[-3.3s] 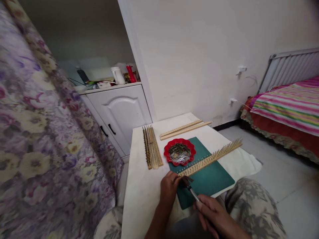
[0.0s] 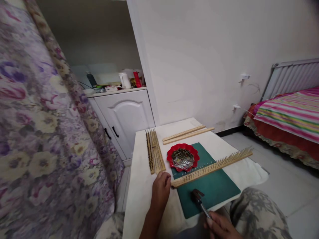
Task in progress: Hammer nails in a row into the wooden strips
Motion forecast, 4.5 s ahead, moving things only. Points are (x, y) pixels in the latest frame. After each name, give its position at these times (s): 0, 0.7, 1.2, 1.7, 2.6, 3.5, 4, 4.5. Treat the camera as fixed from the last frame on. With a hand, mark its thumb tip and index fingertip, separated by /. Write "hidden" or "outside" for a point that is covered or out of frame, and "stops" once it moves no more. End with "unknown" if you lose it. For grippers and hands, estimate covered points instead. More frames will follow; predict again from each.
claw hammer: (202, 205) (202, 205) (201, 204) (196, 196) (186, 182) hidden hidden (195, 201)
left hand: (169, 177)/(172, 179) (174, 181)/(177, 184) (176, 178)/(179, 180) (180, 178)/(180, 180) (177, 179)/(181, 181) (178, 165)/(180, 166) (180, 164)/(181, 167) (174, 162)/(176, 163)

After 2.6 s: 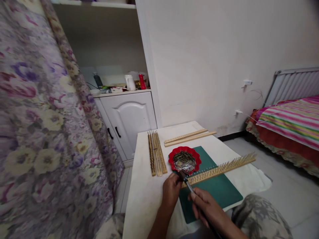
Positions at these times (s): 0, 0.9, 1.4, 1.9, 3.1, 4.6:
claw hammer: (188, 185) hidden hidden (196, 205) (198, 207) (189, 185)
left hand: (179, 182)/(182, 184) (180, 168)/(182, 169) (182, 167)/(182, 170) (176, 164)/(178, 166) (177, 185)/(180, 189) (180, 185)/(183, 187)

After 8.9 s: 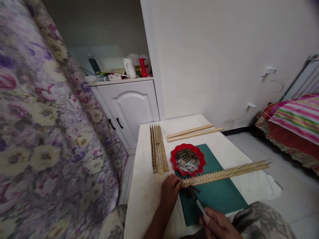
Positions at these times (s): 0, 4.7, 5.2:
left hand: (180, 183)/(182, 185) (176, 189)/(180, 191) (179, 188)/(182, 191)

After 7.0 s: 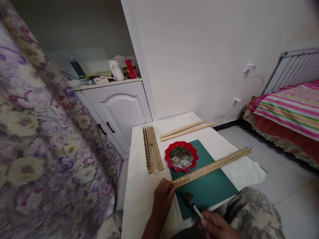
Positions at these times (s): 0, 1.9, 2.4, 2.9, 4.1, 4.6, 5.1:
small metal nail: hidden hidden hidden (169, 167) (169, 186) (172, 180) (172, 178)
left hand: (174, 187)/(175, 187) (184, 165)/(185, 165) (182, 163)/(184, 163) (169, 169)/(170, 170) (170, 187)/(169, 190) (171, 183)/(172, 185) (171, 179)/(172, 179)

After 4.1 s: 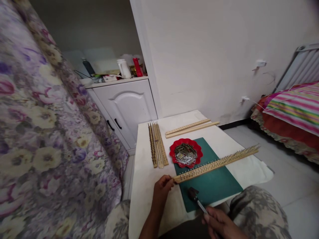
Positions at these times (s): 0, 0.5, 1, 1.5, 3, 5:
claw hammer: (198, 202) (198, 201) (198, 202) (198, 202) (188, 185) hidden
small metal nail: (173, 179) (176, 174) (176, 172) (176, 174) hidden hidden
left hand: (174, 180)/(173, 183) (175, 176)/(176, 179) (175, 173)/(176, 173) (175, 174)/(176, 175) (180, 181)/(183, 182) (186, 158)/(186, 159)
right hand: (202, 213)/(204, 224) (202, 213)/(204, 224) (202, 212)/(204, 224) (203, 212)/(203, 225) (190, 193)/(193, 204) unknown

